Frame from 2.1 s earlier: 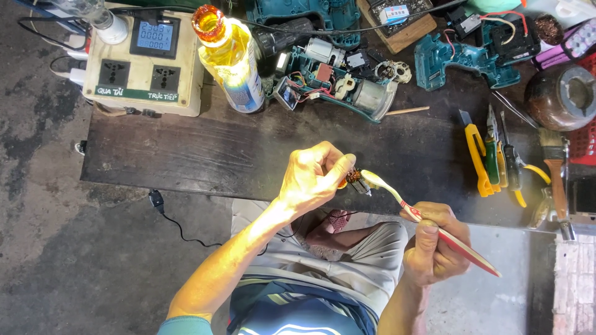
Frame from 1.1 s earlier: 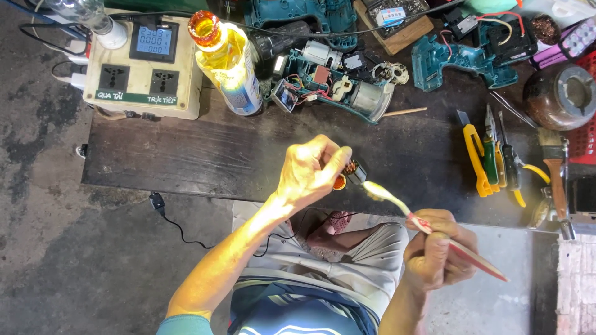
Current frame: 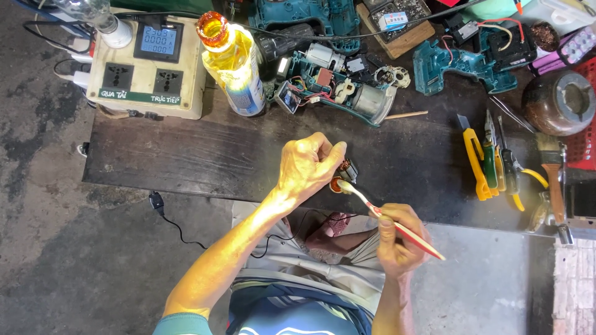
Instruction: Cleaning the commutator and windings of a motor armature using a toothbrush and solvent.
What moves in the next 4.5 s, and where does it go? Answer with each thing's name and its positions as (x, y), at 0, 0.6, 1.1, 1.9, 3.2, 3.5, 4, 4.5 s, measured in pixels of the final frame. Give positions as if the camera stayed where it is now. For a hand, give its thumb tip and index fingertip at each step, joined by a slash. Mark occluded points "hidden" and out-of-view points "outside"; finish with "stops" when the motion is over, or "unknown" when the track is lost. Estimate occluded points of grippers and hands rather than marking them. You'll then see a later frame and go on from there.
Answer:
red and white toothbrush: (389, 221) (418, 227) (421, 214) (431, 222) (434, 223) (429, 223) (426, 224) (423, 225)
motor armature with copper windings: (346, 170) (355, 174) (357, 170) (364, 170) (367, 180) stops
left hand: (341, 144)/(325, 163) (345, 152)/(333, 171) (347, 150)/(339, 166) (352, 150)/(343, 170) (356, 160)/(347, 178) stops
right hand: (383, 216)/(385, 213) (420, 225)/(414, 220) (429, 211)/(422, 213) (439, 220)/(429, 217) (437, 219)/(426, 219) (431, 218)/(424, 215) (425, 217)/(421, 215) (423, 219)/(421, 216)

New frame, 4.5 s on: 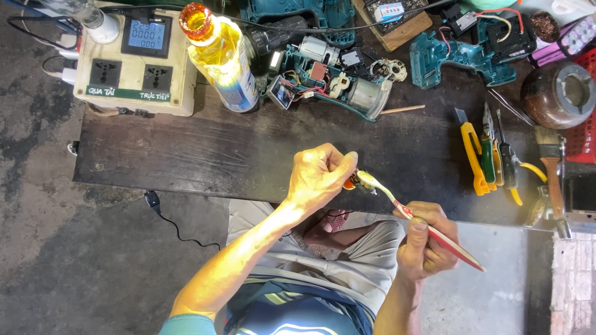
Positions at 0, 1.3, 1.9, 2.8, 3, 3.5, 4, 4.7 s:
red and white toothbrush: (418, 222) (433, 224) (432, 225) (431, 224) (431, 227) (431, 200) (423, 191) (435, 187)
motor armature with copper windings: (360, 181) (365, 182) (363, 182) (365, 186) (365, 188) (369, 191) (356, 200) (405, 186)
left hand: (352, 157)/(341, 176) (359, 159)/(342, 176) (358, 161)/(341, 176) (356, 161)/(345, 179) (356, 161)/(345, 178) (358, 166)/(352, 177) (364, 178)/(349, 189) (405, 186)/(394, 180)
right hand: (418, 216)/(415, 213) (430, 218)/(430, 214) (431, 218)/(431, 214) (431, 219)/(428, 212) (425, 229)/(414, 219) (393, 212)/(414, 209) (390, 200)/(410, 201) (397, 193)/(420, 194)

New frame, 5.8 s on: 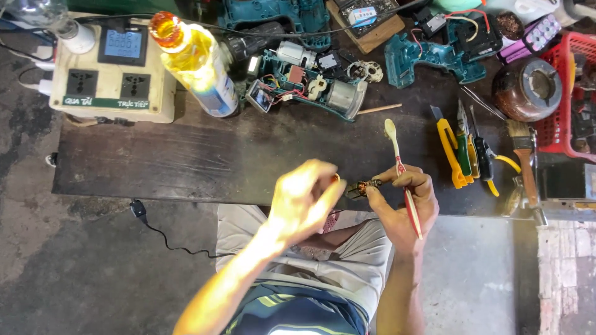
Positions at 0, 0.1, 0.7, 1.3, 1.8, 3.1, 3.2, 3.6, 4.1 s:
red and white toothbrush: (404, 180) (406, 180) (380, 192) (372, 198) (393, 216) (394, 223) (399, 225) (412, 230) (411, 229)
motor armature with copper windings: (361, 189) (363, 188) (333, 201) (324, 206) (304, 194) (324, 165) (327, 166) (331, 172) (329, 180)
left hand: (338, 185)/(337, 172) (334, 209)/(329, 201) (326, 225)/(319, 197) (315, 222)/(314, 198) (297, 209)/(295, 191) (318, 177)/(323, 167) (320, 177)/(324, 172) (321, 182)/(324, 176) (320, 191)/(323, 179)
right hand: (367, 187)/(395, 190) (369, 188)/(399, 189) (346, 200)/(378, 201) (340, 208)/(366, 208) (395, 219)/(387, 210) (396, 216)/(389, 211) (402, 218)/(396, 213) (418, 224)/(409, 223) (416, 224)/(405, 221)

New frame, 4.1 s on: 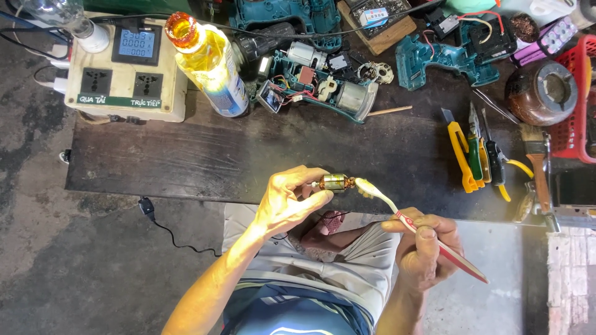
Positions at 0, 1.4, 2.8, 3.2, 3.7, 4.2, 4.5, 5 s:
red and white toothbrush: (420, 233) (411, 236) (412, 239) (410, 239) (412, 241) (408, 241) (399, 235) (410, 238)
right hand: (425, 228)/(414, 225) (412, 232)/(401, 230) (411, 234)/(403, 232) (407, 235)/(402, 229) (413, 236)/(407, 233) (411, 236)/(403, 235) (399, 231)/(386, 227) (413, 234)/(404, 232)

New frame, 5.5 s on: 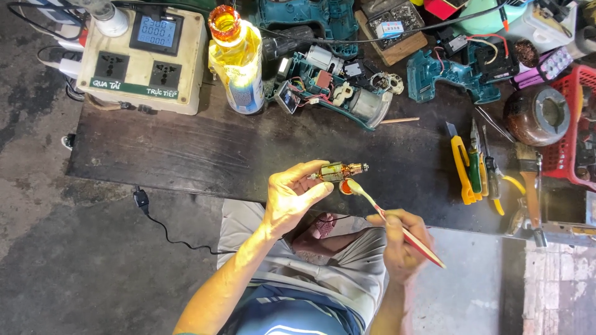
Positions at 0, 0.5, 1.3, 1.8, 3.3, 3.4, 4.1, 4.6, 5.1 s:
red and white toothbrush: (395, 224) (400, 228) (436, 247) (431, 243) (427, 243) stops
motor armature with copper windings: (337, 171) (338, 170) (350, 184) (349, 188) stops
left hand: (331, 188)/(327, 164) (332, 187)/(329, 163) (340, 196)/(344, 175) (338, 201)/(342, 178) stops
right hand: (393, 217)/(389, 212) (401, 221)/(385, 217) (447, 243)/(433, 241) (440, 238)/(426, 240) (435, 237)/(424, 239) (435, 237)/(425, 238) (429, 235)/(420, 236) stops

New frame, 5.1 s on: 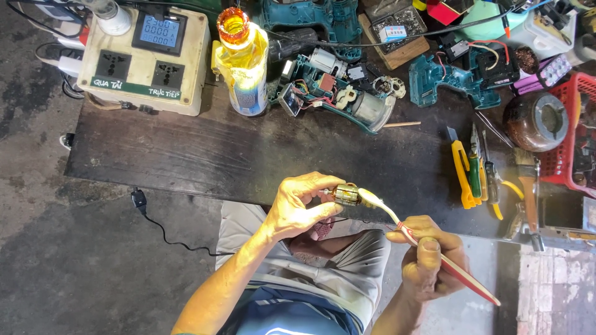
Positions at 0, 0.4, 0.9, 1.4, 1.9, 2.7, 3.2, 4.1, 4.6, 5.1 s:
red and white toothbrush: (426, 248) (442, 249) (416, 206) (405, 201) (403, 186) (409, 237) (393, 228) (403, 232) (422, 250) (420, 244)
motor armature with copper windings: (349, 195) (350, 197) (348, 198) (351, 195) (353, 191) (339, 178) (342, 183) (345, 184) (348, 189) (349, 194)
left hand: (339, 207)/(344, 185) (339, 208)/(343, 185) (337, 209)/(337, 186) (339, 207)/(340, 183) (342, 210)/(346, 183) (332, 193)/(332, 175) (334, 197)/(335, 179) (335, 197)/(338, 182) (338, 200)/(343, 185) (336, 205)/(342, 188)
right hand: (429, 241)/(419, 239) (454, 249)/(438, 244) (399, 211)/(417, 207) (379, 206)/(406, 197) (373, 186)/(396, 181) (408, 238)/(403, 226) (387, 223)/(384, 213) (402, 227)/(398, 219) (425, 246)/(416, 235) (423, 240)/(417, 227)

